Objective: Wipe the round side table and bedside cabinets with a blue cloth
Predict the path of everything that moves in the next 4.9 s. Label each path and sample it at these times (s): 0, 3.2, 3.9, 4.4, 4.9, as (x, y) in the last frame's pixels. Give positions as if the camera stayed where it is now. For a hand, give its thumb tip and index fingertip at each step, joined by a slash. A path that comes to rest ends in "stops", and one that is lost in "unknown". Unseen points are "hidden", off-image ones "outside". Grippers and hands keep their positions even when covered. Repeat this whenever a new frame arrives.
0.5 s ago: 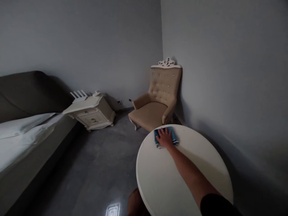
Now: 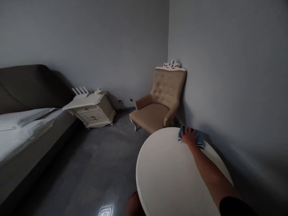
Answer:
folded blue cloth: (191, 136) (224, 195) (226, 206) (212, 158) (223, 199)
left hand: (145, 200)/(146, 199) outside/(147, 206) outside/(147, 201) stops
right hand: (181, 132)/(186, 128) (211, 190)/(209, 176) (211, 201)/(210, 185) (201, 154)/(202, 147) (207, 197)/(207, 180)

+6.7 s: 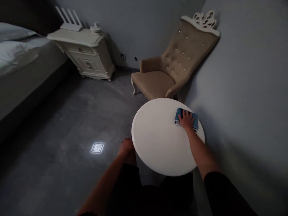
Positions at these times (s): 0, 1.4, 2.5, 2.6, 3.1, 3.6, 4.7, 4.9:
folded blue cloth: (187, 119) (182, 107) (175, 106) (175, 106) (156, 160) (168, 107) (166, 107) (168, 105)
right hand: (179, 115)/(183, 111) (176, 103)/(180, 100) (169, 102)/(174, 99) (168, 102)/(173, 99) (146, 163)/(145, 150) (160, 103)/(165, 100) (159, 105)/(163, 101) (160, 101)/(165, 98)

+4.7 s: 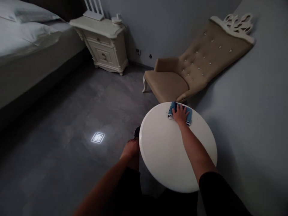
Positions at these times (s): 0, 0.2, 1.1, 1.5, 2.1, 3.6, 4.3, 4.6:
folded blue cloth: (180, 113) (182, 111) (173, 120) (173, 111) (161, 135) (196, 114) (194, 119) (153, 110)
right hand: (173, 109)/(178, 105) (175, 105)/(180, 102) (165, 117)/(169, 111) (166, 108)/(170, 103) (151, 135)/(154, 126) (191, 108)/(195, 107) (187, 114)/(192, 112) (143, 108)/(147, 103)

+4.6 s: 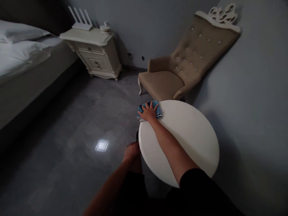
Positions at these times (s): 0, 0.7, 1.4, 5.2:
folded blue cloth: (149, 111) (210, 136) (168, 124) (210, 168)
right hand: (140, 110)/(143, 105) (201, 126)/(208, 125) (158, 123)/(163, 115) (201, 165)/(205, 156)

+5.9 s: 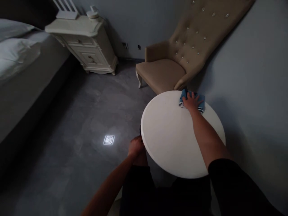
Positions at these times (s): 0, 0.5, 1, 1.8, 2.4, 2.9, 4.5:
folded blue cloth: (192, 100) (150, 124) (206, 166) (179, 95) (160, 146) (215, 142) (181, 111)
right hand: (184, 96)/(188, 93) (139, 129)/(140, 119) (195, 163)/(195, 149) (171, 92)/(174, 88) (150, 153)/(149, 140) (206, 137)/(208, 129) (172, 107)/(179, 102)

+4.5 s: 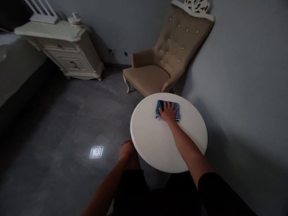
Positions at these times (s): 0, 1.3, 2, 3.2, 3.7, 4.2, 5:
folded blue cloth: (167, 110) (153, 129) (199, 124) (180, 163) (198, 120) (155, 97) (196, 158)
right hand: (159, 108)/(165, 103) (143, 131)/(147, 120) (196, 122)/(201, 118) (170, 166)/(171, 152) (195, 118)/(201, 114) (148, 95)/(152, 91) (189, 157)/(191, 147)

